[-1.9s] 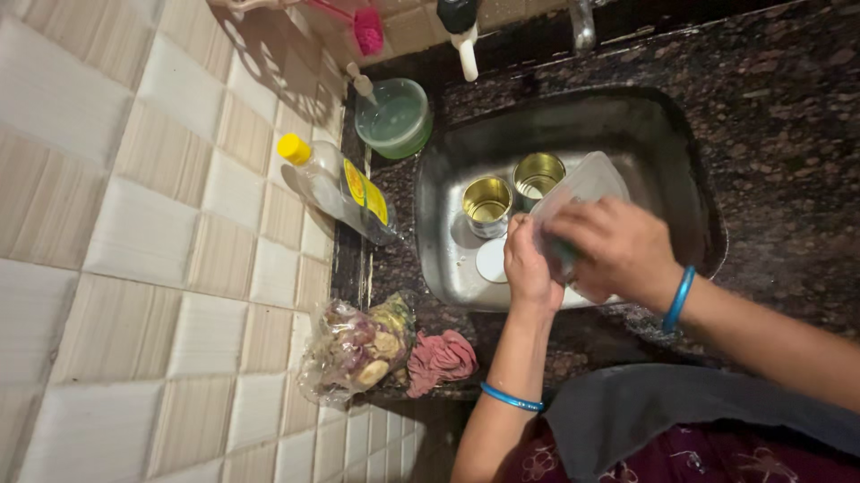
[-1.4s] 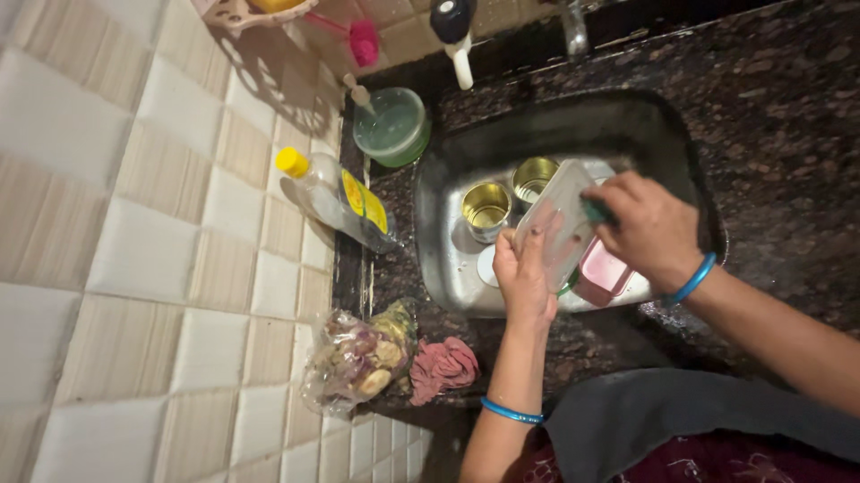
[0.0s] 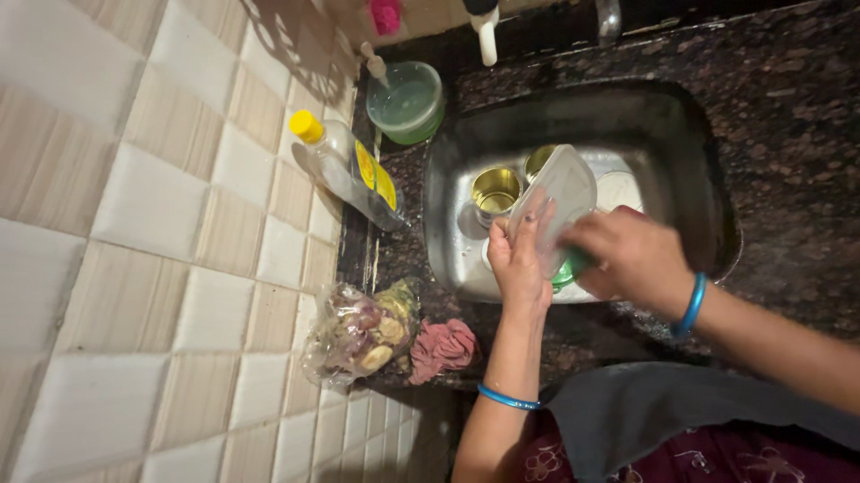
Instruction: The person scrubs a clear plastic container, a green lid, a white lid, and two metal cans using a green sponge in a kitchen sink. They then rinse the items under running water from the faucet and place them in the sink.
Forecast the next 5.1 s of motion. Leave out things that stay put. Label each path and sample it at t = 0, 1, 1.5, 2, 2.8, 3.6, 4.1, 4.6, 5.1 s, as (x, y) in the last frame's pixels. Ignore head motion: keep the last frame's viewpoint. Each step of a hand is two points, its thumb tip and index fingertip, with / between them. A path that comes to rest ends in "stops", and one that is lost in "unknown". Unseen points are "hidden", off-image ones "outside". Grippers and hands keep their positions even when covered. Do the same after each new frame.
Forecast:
green scrub sponge: (575, 258) (572, 233) (577, 228) (567, 238) (642, 199) (644, 201) (610, 202) (600, 207) (537, 270)
clear rectangular plastic lid: (554, 205) (585, 203) (561, 217) (578, 246) (596, 248) (603, 233) (567, 223) (563, 230) (551, 230)
left hand: (531, 214)/(522, 225) (527, 217)/(544, 210) (513, 219)/(532, 207) (541, 219)/(558, 216) (565, 224)/(567, 241) (617, 245)/(584, 242) (543, 212)/(540, 206) (529, 211)/(485, 204) (517, 211)/(561, 188)
right hand: (590, 273)/(568, 240) (573, 267)/(547, 242) (591, 232)/(581, 203) (579, 247)/(559, 215) (634, 214)/(618, 187) (636, 223)/(619, 194) (599, 212)/(592, 198) (609, 203)/(599, 188) (545, 280)/(539, 254)

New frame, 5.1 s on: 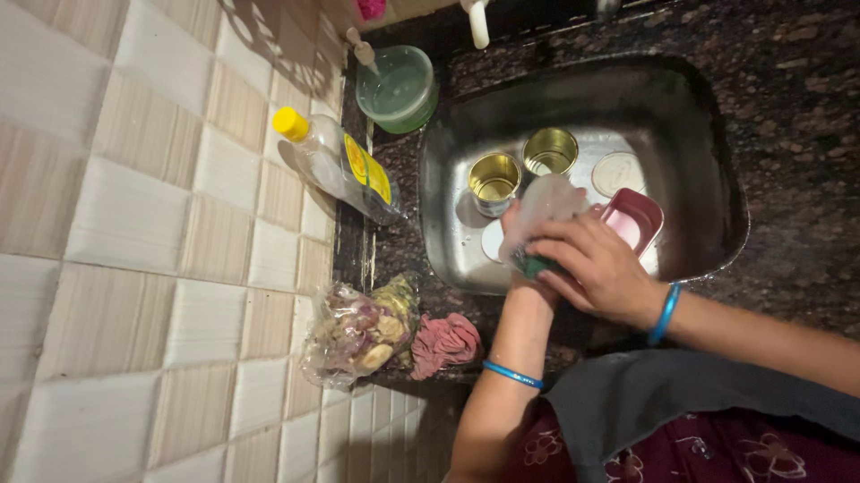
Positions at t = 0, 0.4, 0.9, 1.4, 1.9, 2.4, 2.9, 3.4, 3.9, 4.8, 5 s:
green scrub sponge: (533, 263) (560, 212) (569, 210) (574, 206) (588, 196) (578, 187) (565, 235) (655, 173) (654, 154) (626, 146) (581, 182)
clear rectangular plastic lid: (547, 221) (538, 230) (546, 235) (552, 236) (566, 235) (569, 232) (555, 218) (623, 173) (610, 151) stops
left hand: (514, 202)/(558, 177) (502, 209)/(541, 171) (510, 217)/(542, 177) (514, 218)/(540, 178) (529, 213)/(554, 178) (530, 209)/(553, 170) (522, 198)/(537, 176) (614, 175)/(598, 158) (594, 203)/(589, 204) (553, 148)/(573, 129) (557, 139)/(595, 117)
right hand: (543, 273)/(536, 247) (568, 225)/(571, 200) (574, 220)/(574, 196) (576, 219)/(578, 192) (585, 205)/(590, 182) (576, 196)/(573, 169) (550, 264)/(554, 207) (644, 191)/(653, 156) (638, 171)/(654, 137) (629, 155)/(629, 131) (582, 198)/(576, 164)

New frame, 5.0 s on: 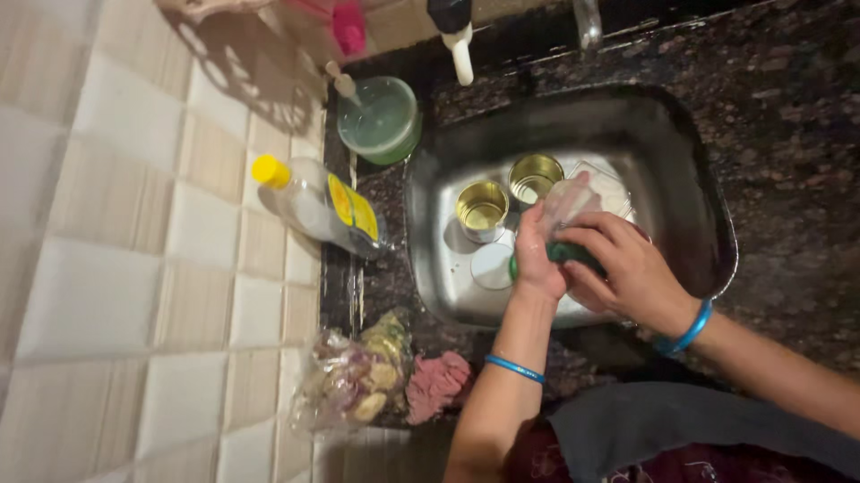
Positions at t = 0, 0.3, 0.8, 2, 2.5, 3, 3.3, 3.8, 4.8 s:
green scrub sponge: (570, 254) (579, 237) (567, 293) (558, 328) (555, 325) (613, 255) (574, 311) (577, 274) (582, 280)
small round clear plastic lid: (570, 211) (559, 224) (550, 270) (551, 268) (556, 271) (565, 280) (560, 276) (571, 289) (566, 294)
left hand: (540, 202)/(577, 178) (518, 217)/(541, 186) (507, 258)/(535, 210) (500, 265)/(522, 222) (503, 269)/(532, 227) (528, 259)/(518, 239) (522, 255)/(548, 229) (529, 266)/(557, 236) (522, 270)/(549, 229)
right hand: (572, 269)/(562, 236) (590, 247)/(586, 218) (576, 305)/(566, 280) (571, 342)/(553, 314) (558, 339)/(544, 315) (594, 281)/(590, 244) (576, 332)/(565, 290) (562, 279)/(567, 262) (571, 282)/(569, 265)

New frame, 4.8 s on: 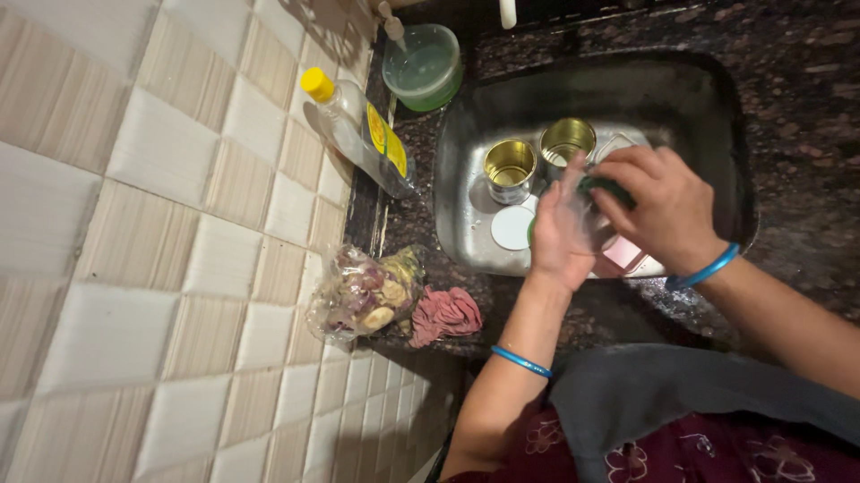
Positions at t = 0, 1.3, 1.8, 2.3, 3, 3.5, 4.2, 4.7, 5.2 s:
green scrub sponge: (607, 189) (613, 196) (575, 221) (587, 253) (608, 204) (638, 172) (649, 159) (645, 179) (649, 160)
small round clear plastic lid: (589, 212) (585, 209) (587, 212) (569, 208) (600, 206) (603, 208) (612, 193) hidden hidden
round green lid: (533, 233) (533, 233) (533, 233) (533, 233) (533, 233) (533, 233) (533, 233) (533, 233) (577, 190)
left hand: (551, 181)/(584, 151) (554, 190)/(579, 159) (561, 183)/(600, 156) (541, 183)/(557, 160) (571, 192)/(578, 188) (576, 197)/(577, 193) (549, 214)/(543, 207) (542, 211)/(539, 208) (573, 173)/(561, 164)
right hand: (596, 191)/(597, 172) (610, 199)/(609, 180) (589, 223)/(580, 203) (570, 283)/(577, 236) (617, 207)/(617, 183) (630, 180)/(632, 151) (640, 174)/(659, 144) (636, 191)/(637, 171) (636, 176)/(650, 135)

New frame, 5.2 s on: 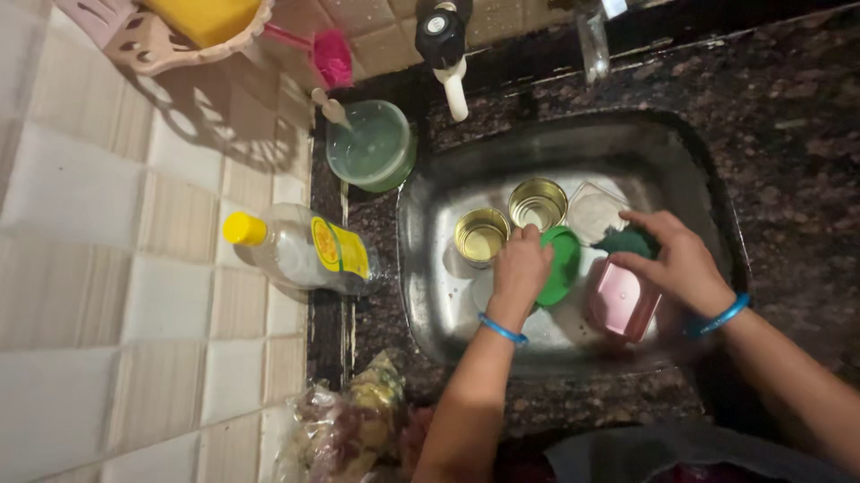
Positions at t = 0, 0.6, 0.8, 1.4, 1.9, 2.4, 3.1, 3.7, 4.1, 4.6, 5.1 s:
green scrub sponge: (628, 243) (629, 269) (625, 274) (637, 267) (634, 287) (613, 330) (590, 271) (587, 292) (555, 340) (651, 239) (572, 310)
round green lid: (555, 264) (598, 288) (599, 294) (599, 299) (601, 308) (573, 287) (570, 294) (563, 293) (571, 300) (603, 303) (580, 328)
left hand: (548, 246)/(534, 236) (582, 290)/(583, 260) (587, 297)/(586, 263) (582, 307)/(580, 276) (589, 317)/(589, 281) (568, 294)/(550, 264) (529, 282)/(548, 269) (510, 281)/(536, 262) (512, 283)/(526, 255) (527, 290)/(549, 281) (530, 286)/(561, 273)
right hand: (616, 262)/(624, 215) (625, 278)/(619, 259) (621, 282)/(612, 271) (630, 276)/(630, 258) (625, 300)/(626, 279) (593, 310)/(585, 311) (612, 295)/(583, 262) (600, 321)/(576, 282) (582, 392)/(540, 339) (666, 230)/(645, 222) (576, 325)/(560, 303)

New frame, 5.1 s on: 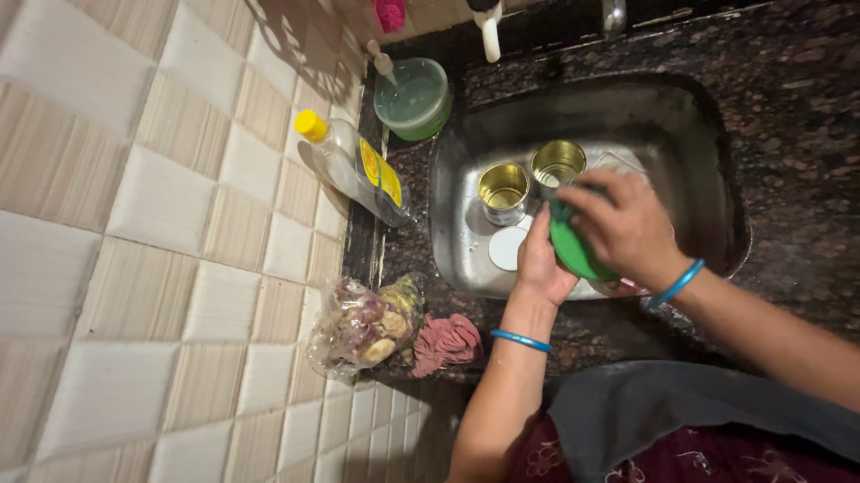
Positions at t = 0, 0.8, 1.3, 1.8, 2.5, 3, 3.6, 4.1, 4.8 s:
green scrub sponge: (575, 204) (556, 253) (555, 244) (593, 207) (636, 221) (630, 189) (631, 188) (622, 203) (594, 219)
round green lid: (583, 239) (576, 214) (593, 211) (600, 243) (581, 204) (613, 180) (627, 180) stops
round white lid: (507, 248) (507, 248) (507, 248) (507, 248) (507, 248) (507, 248) (507, 248) (502, 238) (583, 199)
left hand: (542, 203)/(570, 193) (523, 205)/(551, 191) (532, 204)/(561, 193) (550, 210)/(571, 208) (528, 197)/(553, 199) (555, 213)/(543, 202) (523, 243)/(522, 245) (531, 249)/(529, 251) (560, 189)/(586, 179)
right hand: (578, 220)/(564, 194) (575, 268)/(553, 236) (576, 246)/(554, 218) (594, 218)/(582, 177) (628, 202)/(619, 199) (626, 208)/(632, 176) (619, 201)/(621, 172) (611, 209)/(604, 196) (589, 237)/(592, 203)

